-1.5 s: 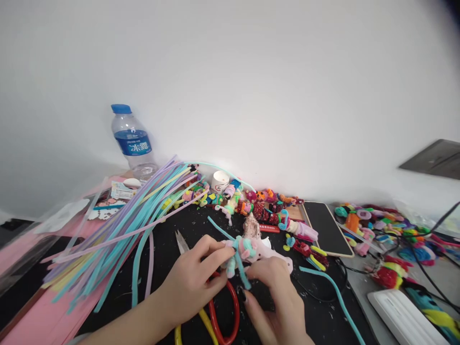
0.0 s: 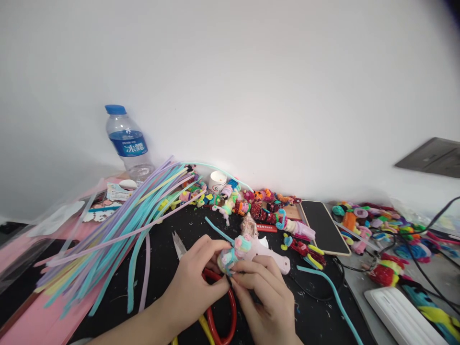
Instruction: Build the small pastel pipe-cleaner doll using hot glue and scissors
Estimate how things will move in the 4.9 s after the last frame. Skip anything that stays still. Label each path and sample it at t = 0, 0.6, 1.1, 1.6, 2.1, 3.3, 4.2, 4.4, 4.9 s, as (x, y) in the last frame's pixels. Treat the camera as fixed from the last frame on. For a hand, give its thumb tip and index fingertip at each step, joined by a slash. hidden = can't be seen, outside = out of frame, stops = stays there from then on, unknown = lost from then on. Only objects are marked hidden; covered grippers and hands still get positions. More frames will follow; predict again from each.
pastel pipe-cleaner doll: (234, 255) (232, 242) (238, 248) (237, 249) (237, 249) (236, 247) (236, 248) (236, 247) (239, 253)
left hand: (223, 274)/(236, 253) (229, 255)/(225, 234) (231, 271)/(230, 238) (226, 252)/(230, 236) (230, 258)/(232, 239) (229, 253)/(229, 238) (227, 254)/(231, 239) (226, 254)/(228, 239) (230, 260)/(232, 244)
right hand: (240, 276)/(233, 286) (262, 269)/(268, 255) (253, 264)/(251, 279) (256, 266)/(252, 261) (258, 266)/(253, 264) (249, 259)/(251, 263) (244, 270)/(246, 278) (241, 279)/(248, 278) (245, 269)/(249, 255)

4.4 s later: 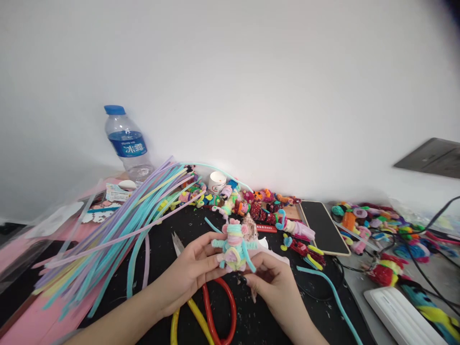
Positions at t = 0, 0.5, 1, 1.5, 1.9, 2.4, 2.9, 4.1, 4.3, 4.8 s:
pastel pipe-cleaner doll: (234, 247) (237, 254) (240, 260) (242, 259) (242, 260) (243, 258) (244, 255) (230, 257) stops
left hand: (224, 255)/(227, 240) (228, 260)/(231, 245) (233, 268)/(231, 246) (236, 267)/(234, 281) (236, 281)/(234, 286) (228, 275)/(227, 288) (232, 273)/(232, 282) (236, 279)/(235, 242) (237, 278)/(235, 240) (235, 276)/(233, 245)
right hand: (240, 280)/(247, 278) (243, 270)/(248, 256) (239, 286)/(239, 260) (239, 283)/(246, 261) (241, 284)/(244, 263) (242, 279)/(241, 260) (245, 271)/(243, 254) (251, 260)/(250, 273) (249, 263)/(250, 280) (247, 263)/(246, 282)

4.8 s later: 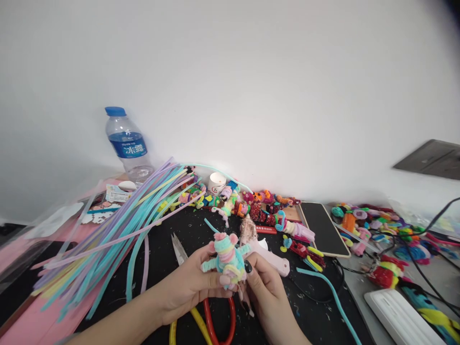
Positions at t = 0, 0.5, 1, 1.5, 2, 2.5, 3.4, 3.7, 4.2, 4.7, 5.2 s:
pastel pipe-cleaner doll: (228, 261) (228, 259) (229, 260) (227, 257) (224, 252) (223, 249) (229, 270) (232, 273) (230, 276) (228, 275) (229, 266)
left hand: (234, 278)/(233, 247) (235, 278)/(233, 244) (235, 278)/(235, 251) (231, 272)/(235, 252) (226, 265)/(228, 244) (230, 263)/(228, 243) (238, 289)/(233, 257) (237, 282)/(233, 266) (233, 270)/(234, 258) (230, 274)/(235, 262) (226, 263)/(232, 254)
right hand: (246, 265)/(246, 284) (248, 263)/(243, 280) (246, 270)/(240, 287) (246, 272)/(241, 290) (251, 265)/(243, 279) (231, 281)/(232, 282) (251, 267)/(250, 283) (253, 262)/(252, 277) (250, 266)/(253, 281) (251, 274)/(253, 288) (256, 289)/(246, 285)

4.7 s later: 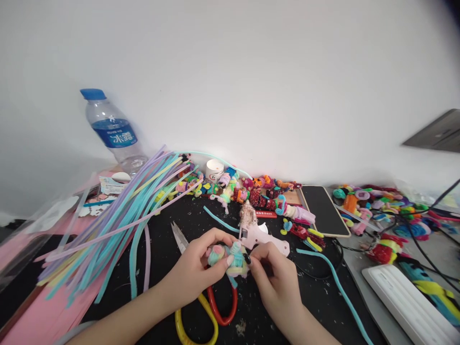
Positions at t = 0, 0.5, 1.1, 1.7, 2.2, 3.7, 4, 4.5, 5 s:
pastel pipe-cleaner doll: (229, 259) (229, 250) (219, 237) (215, 233) (216, 232) (219, 238) (226, 245) (229, 249) (229, 252)
pink hot glue gun: (257, 235) (257, 235) (259, 229) (267, 249) (268, 249) (249, 238) stops
left hand: (230, 258)/(235, 247) (226, 248)/(231, 239) (213, 236)/(218, 228) (211, 235)/(215, 228) (210, 235)/(216, 228) (213, 241)/(218, 233) (223, 250)/(229, 243) (224, 252)/(231, 247) (224, 251)/(231, 243)
right hand: (251, 257)/(253, 270) (256, 271)/(245, 268) (266, 242)/(264, 223) (257, 259)/(273, 265) (257, 258)/(274, 266) (254, 258)/(254, 231) (248, 259)/(244, 264) (252, 250)/(254, 264) (249, 249)/(256, 265)

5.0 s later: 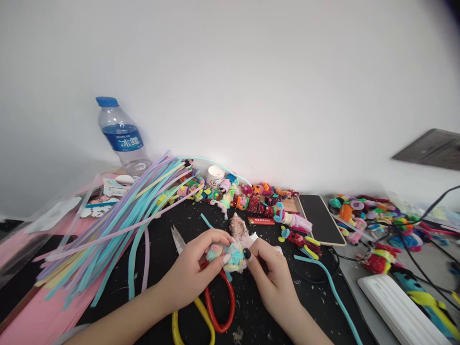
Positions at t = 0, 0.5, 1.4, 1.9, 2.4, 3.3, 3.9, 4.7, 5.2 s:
pastel pipe-cleaner doll: (229, 256) (228, 258) (226, 258) (226, 259) (227, 247) (231, 245) (229, 241) stops
left hand: (224, 256)/(231, 247) (227, 256)/(231, 244) (228, 252)/(228, 246) (228, 251)/(226, 247) (226, 245)/(225, 233) (229, 251)/(226, 235) (230, 247)/(226, 231) (230, 250)/(221, 230) (229, 251)/(223, 230)
right hand: (248, 254)/(255, 270) (248, 255)/(253, 272) (251, 259)/(247, 268) (250, 261)/(249, 274) (263, 251)/(253, 257) (253, 254)/(257, 249) (246, 262)/(245, 274) (248, 261)/(243, 267) (246, 254)/(246, 268)

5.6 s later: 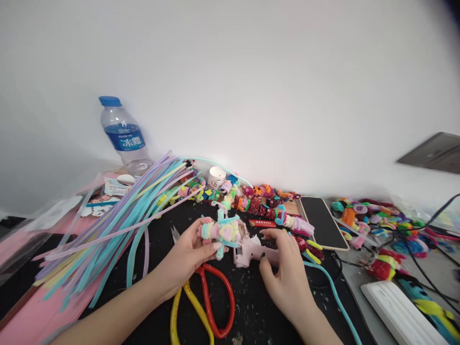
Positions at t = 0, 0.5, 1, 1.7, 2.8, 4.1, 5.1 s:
pastel pipe-cleaner doll: (222, 233) (217, 225) (215, 222) (217, 225) (216, 225) (227, 244) (230, 248)
pink hot glue gun: (252, 247) (252, 243) (290, 235) (262, 255) (265, 250) (254, 241) (254, 241)
left hand: (223, 242)/(216, 224) (218, 233)/(209, 203) (209, 228)/(213, 208) (216, 231)/(214, 208) (215, 231)/(211, 207) (230, 253)/(223, 215) (231, 258)/(227, 221)
right hand: (267, 257)/(261, 239) (262, 257)/(258, 237) (275, 244)/(274, 230) (254, 265)/(261, 274) (257, 260)/(252, 252) (254, 262)/(246, 263) (252, 260)/(246, 265)

